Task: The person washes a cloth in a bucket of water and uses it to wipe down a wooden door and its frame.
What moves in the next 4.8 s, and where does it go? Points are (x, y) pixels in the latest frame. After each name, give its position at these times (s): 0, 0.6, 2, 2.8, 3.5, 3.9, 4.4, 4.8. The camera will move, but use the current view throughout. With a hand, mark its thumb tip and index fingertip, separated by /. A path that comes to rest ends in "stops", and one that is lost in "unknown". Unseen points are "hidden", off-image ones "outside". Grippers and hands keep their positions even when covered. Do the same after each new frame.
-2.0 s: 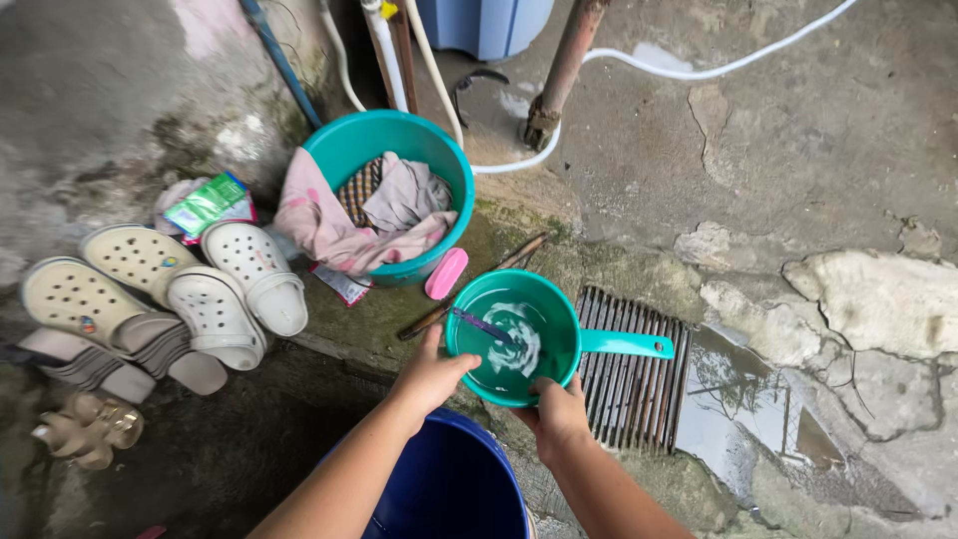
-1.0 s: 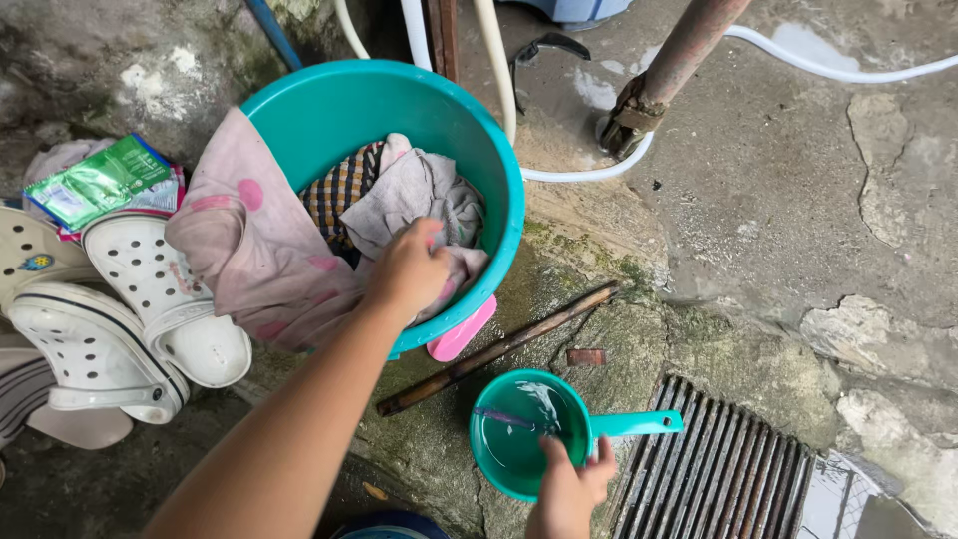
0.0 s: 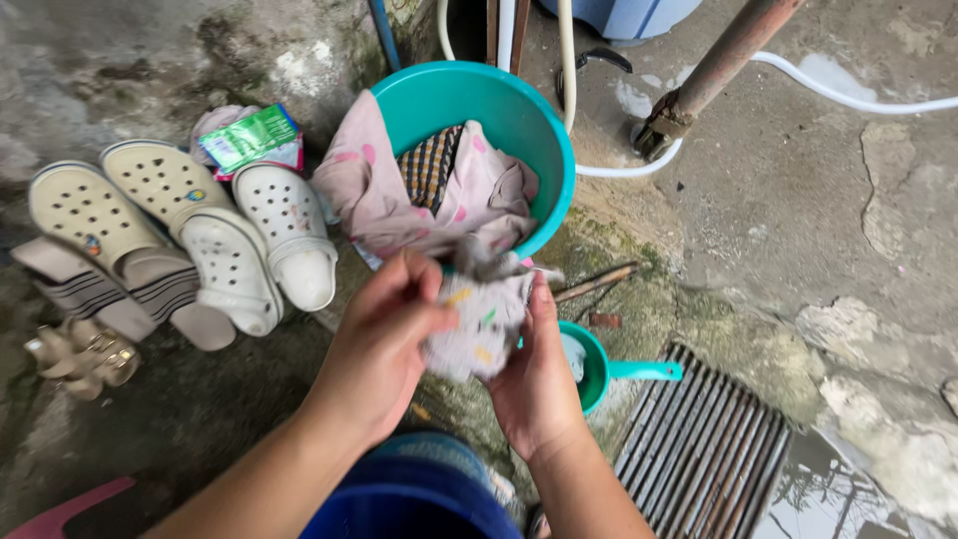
light grey cleaning cloth: (479, 317) outside outside (345, 526) (443, 538) outside outside (397, 434)
left hand: (443, 318)/(423, 301) outside/(362, 471) (438, 469)/(439, 485) (419, 423)/(416, 402) outside/(506, 534) (502, 513)/(490, 518) (420, 456)/(412, 468) (439, 430)/(441, 419)
right hand: (536, 293)/(510, 272) (455, 503)/(486, 478) (464, 470)/(440, 490) (467, 475)/(461, 465) (535, 446)/(512, 458) (503, 487)/(472, 478) (502, 508)/(481, 499) (509, 502)/(516, 488)

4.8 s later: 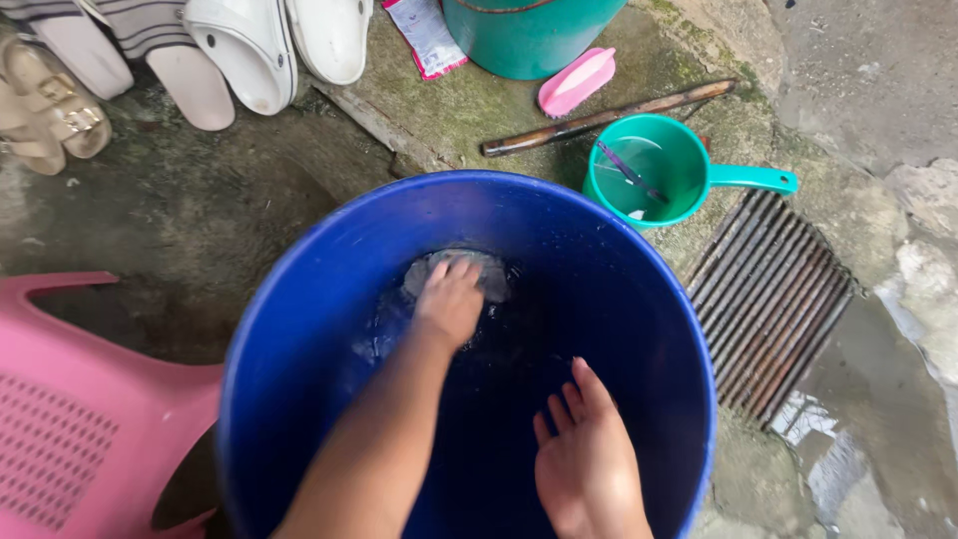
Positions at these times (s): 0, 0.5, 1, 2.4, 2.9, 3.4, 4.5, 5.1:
light grey cleaning cloth: (457, 277) (443, 324) (599, 364) hidden hidden hidden hidden hidden
left hand: (472, 305)/(475, 294) (449, 363)/(442, 359) (653, 383)/(622, 395) unknown
right hand: (583, 373)/(578, 365) (569, 373)/(569, 373) (495, 507)/(544, 349) unknown

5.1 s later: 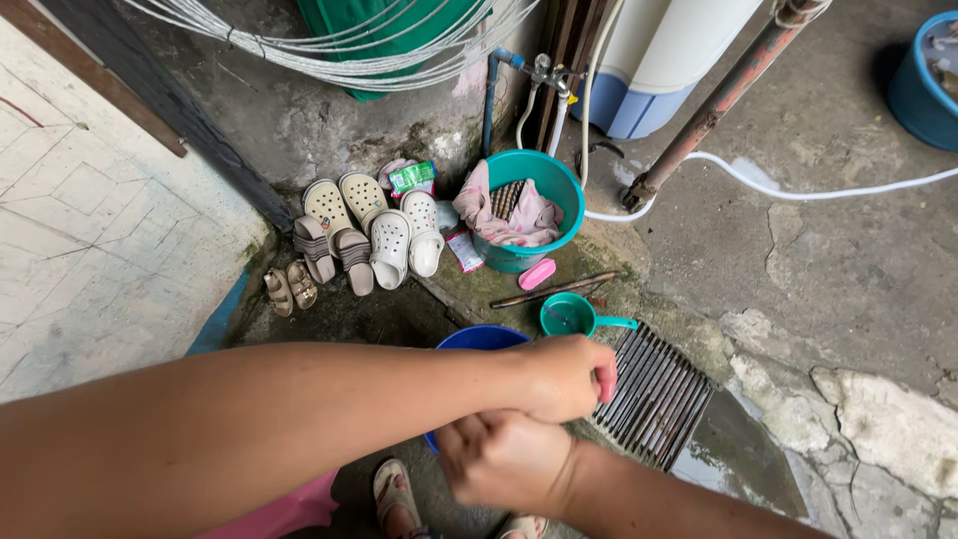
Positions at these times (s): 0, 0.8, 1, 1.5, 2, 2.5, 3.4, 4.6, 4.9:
light grey cleaning cloth: (544, 348) (544, 346) (565, 335) (588, 315) (543, 466) (689, 349) (689, 415) (581, 285) (475, 13)
left hand: (594, 394)/(606, 397) (541, 277)/(564, 302) (532, 313)/(536, 243) (595, 373)/(602, 345) (593, 499)/(581, 479) (715, 443)/(705, 422) (681, 453)/(694, 445) (619, 199)/(580, 213) outside
right hand: (479, 465)/(472, 442) (557, 316)/(552, 318) (604, 294)/(614, 287) (566, 303)/(557, 318) (578, 374)/(601, 404) (712, 304)/(723, 307) (540, 497)/(542, 459) (572, 419)/(556, 392) (466, 89)/(487, 13)

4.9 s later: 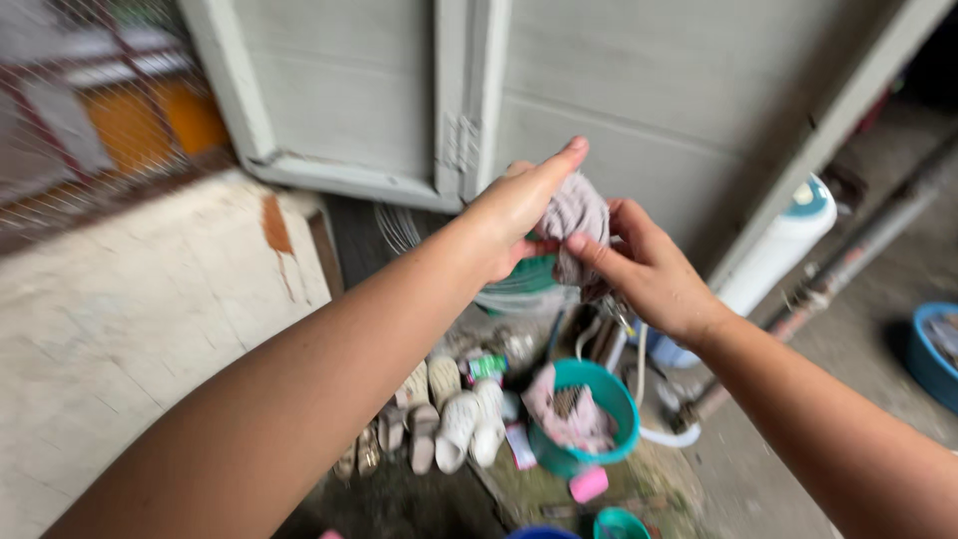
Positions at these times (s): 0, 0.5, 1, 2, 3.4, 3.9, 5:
light grey cleaning cloth: (573, 222) outside hidden hidden hidden hidden hidden
right hand: (577, 239)/(576, 221) outside unknown

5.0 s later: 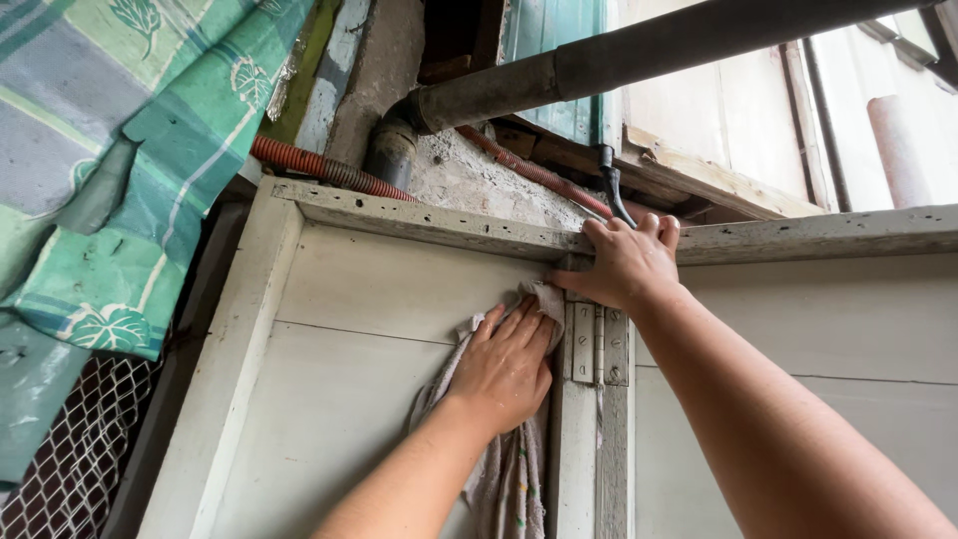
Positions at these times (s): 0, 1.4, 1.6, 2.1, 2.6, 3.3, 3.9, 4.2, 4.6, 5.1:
light grey cleaning cloth: (501, 419) (465, 406) (446, 392) (442, 400) (338, 400) (251, 391) (338, 434) (310, 436) (345, 350) (534, 324)
left hand: (543, 360)/(545, 318) (542, 343)/(548, 298) (522, 333)/(520, 285) (487, 334)/(470, 280) (375, 299)/(317, 267) (276, 255)/(249, 207) (377, 236)/(386, 258) (387, 234)/(383, 273) (403, 140)/(404, 116) (559, 223)/(545, 222)
right hand: (550, 283)/(586, 242) (550, 233)/(592, 234) (525, 216)/(569, 200) (389, 208)/(445, 224) (410, 206)/(454, 221) (445, 158)/(402, 177) (424, 218)/(322, 260) (368, 250)/(328, 268) (365, 315)/(359, 236) (445, 340)/(447, 280)

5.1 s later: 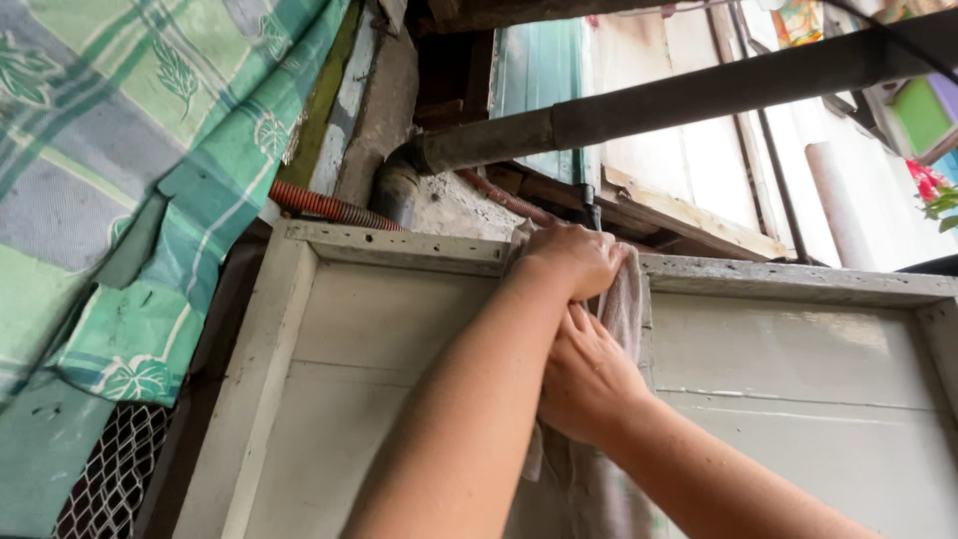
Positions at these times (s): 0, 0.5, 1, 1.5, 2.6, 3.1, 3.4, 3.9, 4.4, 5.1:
light grey cleaning cloth: (606, 352) (568, 353) (460, 342) (342, 389) (329, 353) (393, 330) (434, 370) (556, 366) (565, 370) (417, 355)
left hand: (633, 245)/(609, 244) (565, 248)/(540, 256) (462, 229)/(442, 235) (372, 216)/(341, 237) (228, 290)/(334, 286) (269, 218)/(357, 208) (318, 129)/(360, 141) (618, 185)/(622, 104) (624, 219)/(599, 224) (425, 208)/(415, 213)
right hand: (525, 374)/(521, 309) (478, 386)/(480, 296) (388, 384)/(392, 287) (390, 364)/(386, 268) outside/(204, 475) (377, 464)/(337, 325) (447, 345)/(404, 227) (558, 306)/(546, 252) (579, 329)/(563, 288) (449, 319)/(418, 277)

